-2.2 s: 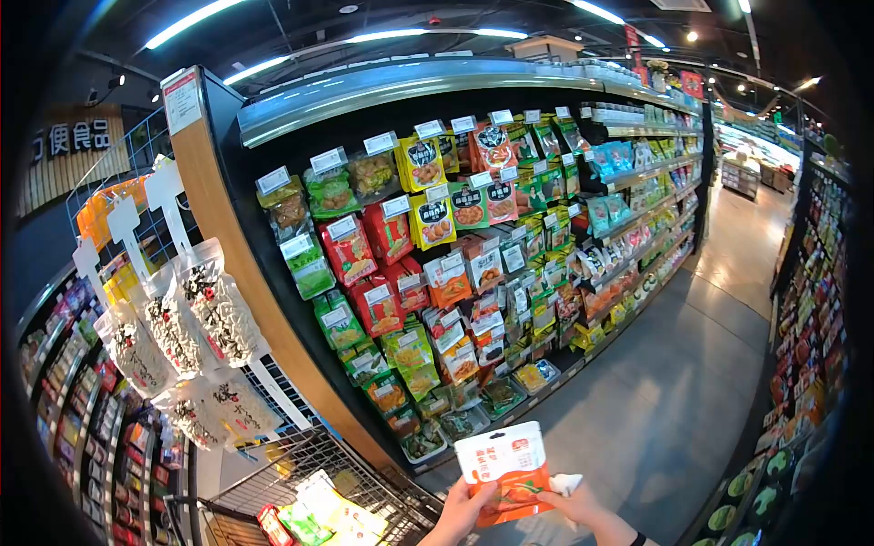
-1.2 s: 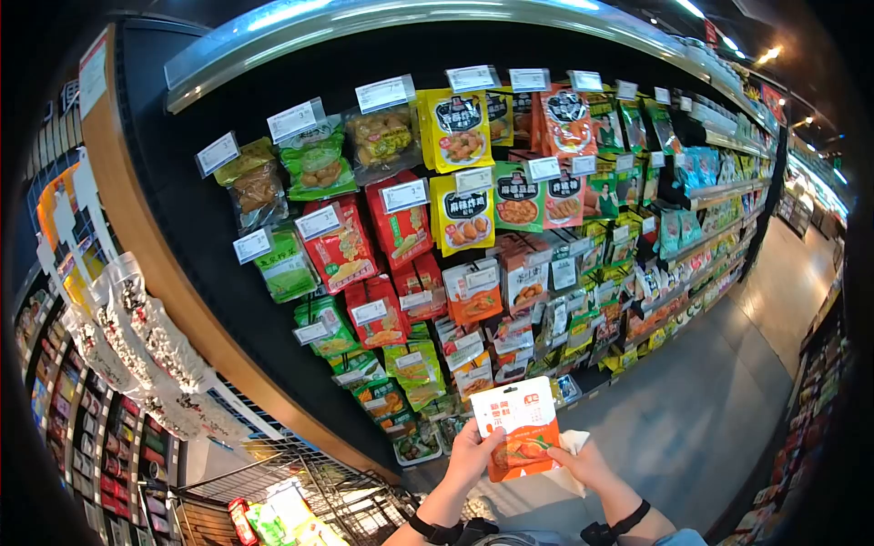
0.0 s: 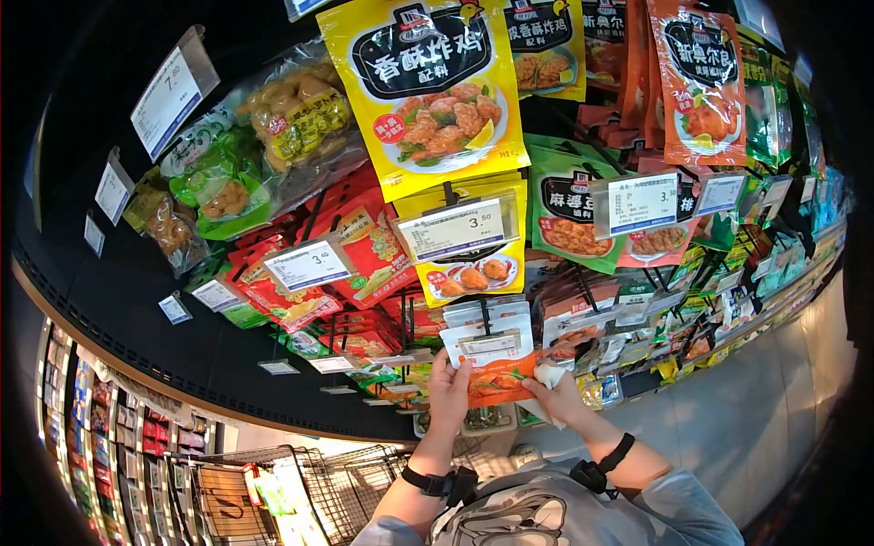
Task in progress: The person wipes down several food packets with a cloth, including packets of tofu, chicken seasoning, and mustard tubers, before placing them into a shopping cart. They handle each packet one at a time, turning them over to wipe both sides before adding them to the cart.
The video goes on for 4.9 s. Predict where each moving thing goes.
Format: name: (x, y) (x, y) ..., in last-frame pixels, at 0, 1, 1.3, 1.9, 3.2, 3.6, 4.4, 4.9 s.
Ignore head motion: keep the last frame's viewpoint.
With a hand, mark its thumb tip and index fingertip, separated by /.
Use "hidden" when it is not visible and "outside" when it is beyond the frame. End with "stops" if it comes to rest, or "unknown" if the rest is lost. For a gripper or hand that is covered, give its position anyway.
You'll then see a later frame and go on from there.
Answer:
white cloth: (548, 385) (537, 358) (539, 379) (502, 455) (253, 534) (255, 517) (271, 532) (244, 517)
orange and white seasoning packet: (492, 362) (490, 329) (485, 327) (492, 320) stops
red mustard tuber packet: (253, 487) (253, 487) (253, 487) (253, 487) (253, 487) (253, 487) (251, 483) (221, 499)
left hand: (467, 362)/(460, 346) (479, 319)/(457, 304) (477, 331)/(453, 314) (413, 484)/(409, 472) outside (228, 531)/(234, 527) (248, 491)/(252, 489) (218, 509)/(222, 498)
right hand: (526, 383)/(532, 379) (518, 336)/(524, 342) (530, 353)/(532, 352) (492, 440)/(491, 423) (244, 528)/(244, 520) (248, 508)/(249, 500) (266, 525)/(271, 515) (242, 517)/(243, 506)

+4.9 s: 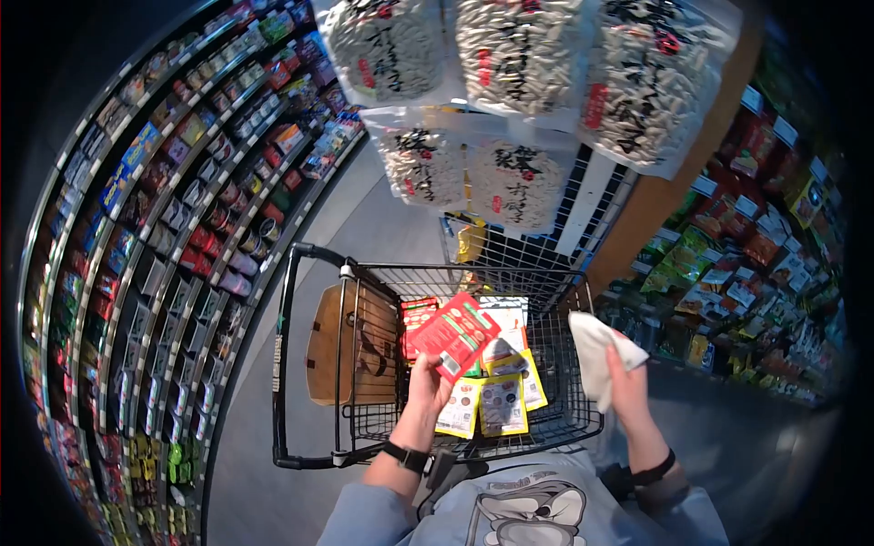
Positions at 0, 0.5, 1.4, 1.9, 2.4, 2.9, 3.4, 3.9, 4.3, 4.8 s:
white cloth: (598, 355) (501, 371) (609, 361) (618, 345) (505, 392) (592, 335) (646, 408) (719, 467) (769, 491) (789, 454)
red mustard tuber packet: (455, 336) (553, 337) (550, 351) (525, 363) (533, 351) (518, 384) (582, 392) (731, 428) (778, 455) (796, 424)
left hand: (438, 355)/(447, 336) (446, 373)/(500, 339) (498, 361)/(478, 329) (523, 388)/(534, 353) (462, 374)/(524, 352) (470, 389)/(531, 366) (548, 388)/(594, 382) (715, 447)/(722, 421) (767, 474)/(780, 462) (786, 458)/(801, 414)
right hand: (609, 352)/(608, 333) (512, 422)/(488, 389) (607, 344)/(584, 329) (642, 343)/(616, 328) (518, 436)/(489, 408) (597, 351)/(603, 319) (631, 427)/(652, 394) (708, 466)/(715, 442) (776, 474)/(777, 455) (787, 452)/(789, 433)

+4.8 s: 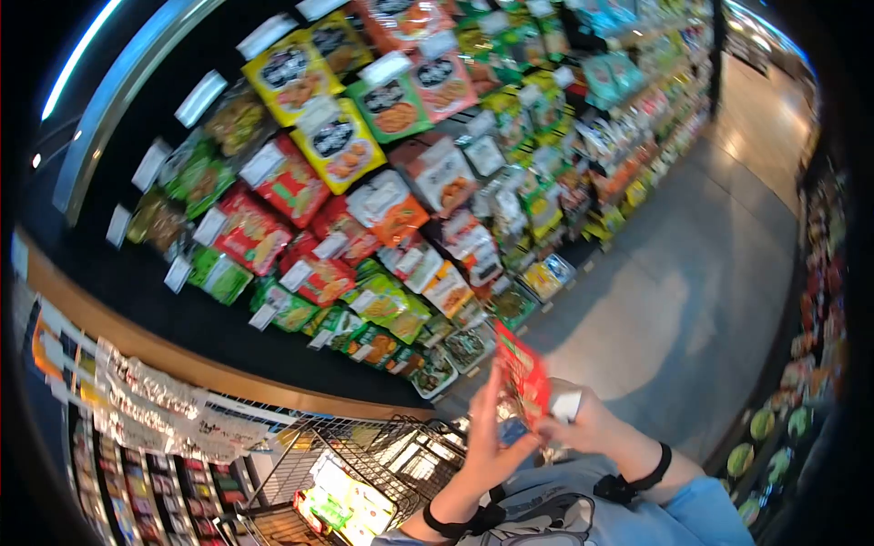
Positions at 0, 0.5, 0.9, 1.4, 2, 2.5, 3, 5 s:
white cloth: (564, 405) (443, 335) (383, 311) (381, 267) (388, 264) (381, 255) (379, 248) hidden
red mustard tuber packet: (520, 375) (377, 313) (336, 298) (344, 248) (351, 251) (345, 239) (337, 231) hidden
left hand: (541, 434)/(499, 369) (372, 311)/(387, 306) (328, 306)/(334, 302) (345, 262)/(348, 260) (348, 261)/(347, 258) (350, 265)/(333, 261) (366, 244)/(351, 220) unknown
right hand: (538, 422)/(524, 392) (421, 322)/(427, 309) (366, 302)/(372, 301) (374, 255)/(378, 257) (377, 255)/(383, 257) (370, 244)/(379, 240) (373, 241)/(368, 233) unknown

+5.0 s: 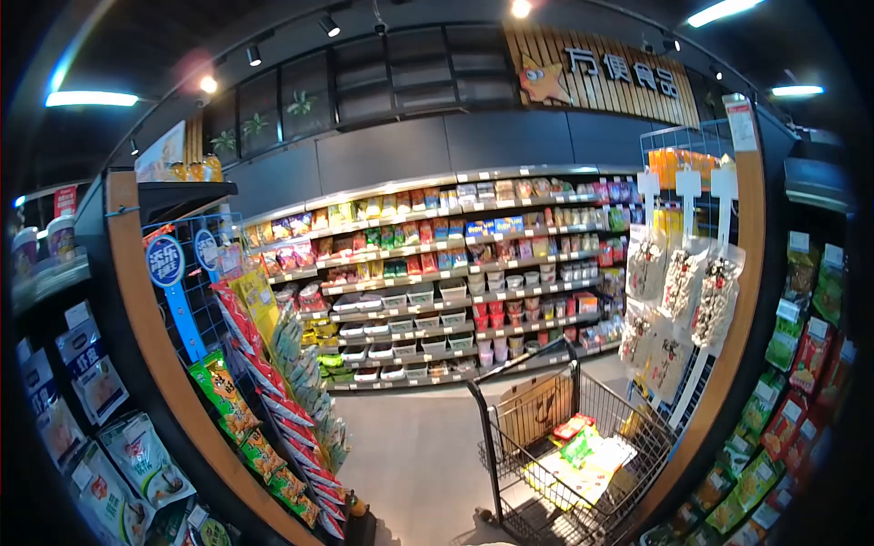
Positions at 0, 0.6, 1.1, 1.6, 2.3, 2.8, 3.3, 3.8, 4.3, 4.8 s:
white cloth: hidden (533, 482) (578, 418) (598, 414) (621, 452) (640, 444) (604, 390) (642, 416) (632, 409) (594, 396)
red mustard tuber packet: (571, 429) (571, 429) (571, 429) (571, 429) (574, 428) (592, 400) (622, 400) (611, 400) (619, 391) (608, 388)

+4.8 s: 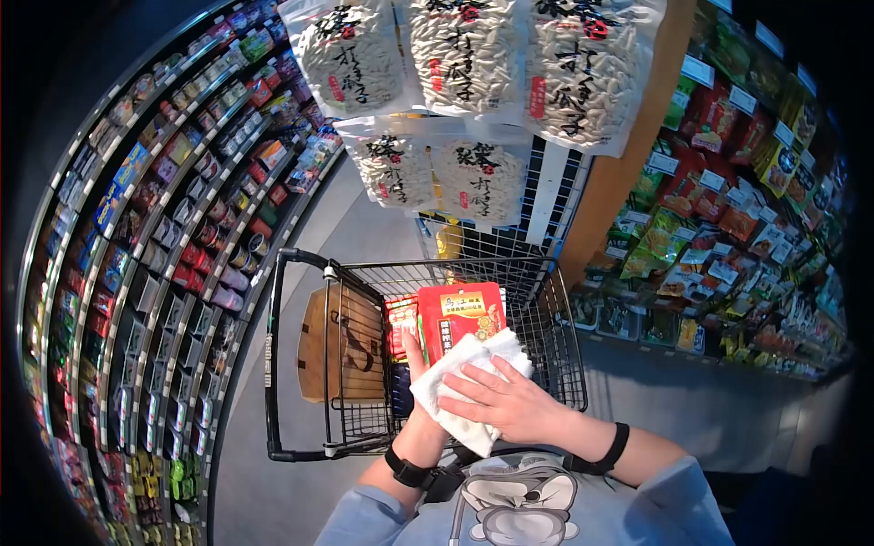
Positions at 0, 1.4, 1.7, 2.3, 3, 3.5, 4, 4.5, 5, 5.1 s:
white cloth: (471, 389) (591, 404) (624, 453) (735, 509) (757, 481) (783, 390) (779, 350) (782, 293) (781, 317) (784, 317)
red mustard tuber packet: (463, 334) (599, 367) (641, 431) (696, 521) (723, 488) (775, 370) (758, 339) (771, 320) (769, 295) (768, 294)
left hand: (401, 335)/(469, 316) (574, 372)/(600, 359) (619, 406)/(651, 413) (722, 506)/(716, 504) (754, 453)/(752, 465) (781, 373)/(782, 359) (761, 306)/(760, 314) (777, 280)/(775, 290) (770, 269)/(768, 276) (770, 269)/(767, 275)
right hand: (483, 418)/(446, 399) (563, 435)/(594, 402) (587, 483)/(621, 454) (717, 525)/(739, 507) (731, 502)/(761, 477) (777, 392)/(779, 376) (777, 349)/(773, 342) (777, 320)/(784, 286) (782, 307)/(776, 303) (783, 304)/(775, 304)

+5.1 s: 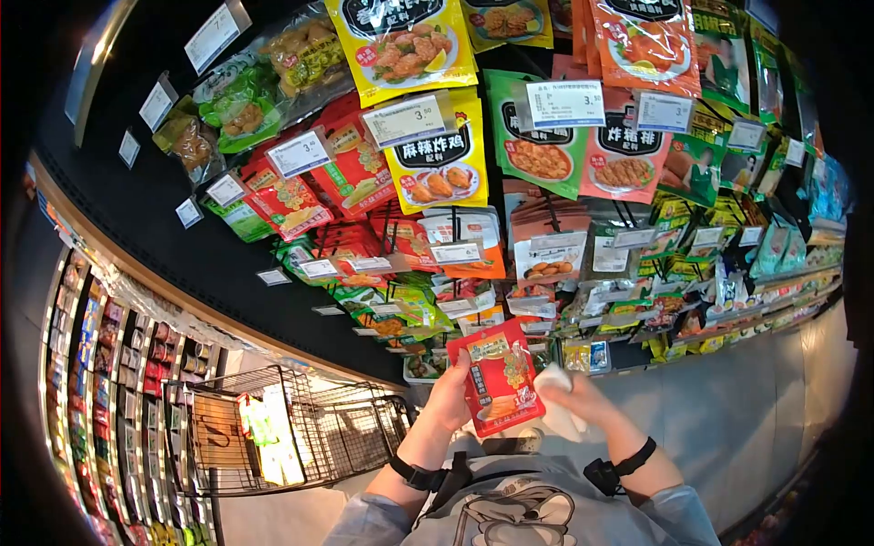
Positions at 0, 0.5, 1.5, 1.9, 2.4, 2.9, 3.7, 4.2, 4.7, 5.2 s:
white cloth: (559, 401) (519, 353) (449, 303) (462, 307) (536, 349) (553, 400) (334, 494) (285, 477) (268, 436) (306, 454)
red mustard tuber packet: (496, 377) (473, 324) (410, 279) (411, 269) (408, 250) (408, 250) (408, 250) (408, 250) (408, 250) hidden
left hand: (463, 348)/(488, 347) (437, 291)/(453, 286) (385, 255)/(390, 252) (398, 278)/(373, 263) (433, 266)/(418, 238) (410, 383)/(400, 367) (283, 533)/(281, 527) (266, 525)/(265, 519) (236, 473)/(236, 468) (259, 433)/(256, 430)
right hand: (545, 385)/(540, 380) (497, 341)/(501, 337) (432, 293)/(438, 289) (451, 293)/(457, 286) (535, 327)/(534, 319) (547, 379)/(548, 368) (322, 482)/(325, 473) (273, 464)/(279, 459) (261, 429)/(267, 418) (301, 445)/(311, 434)

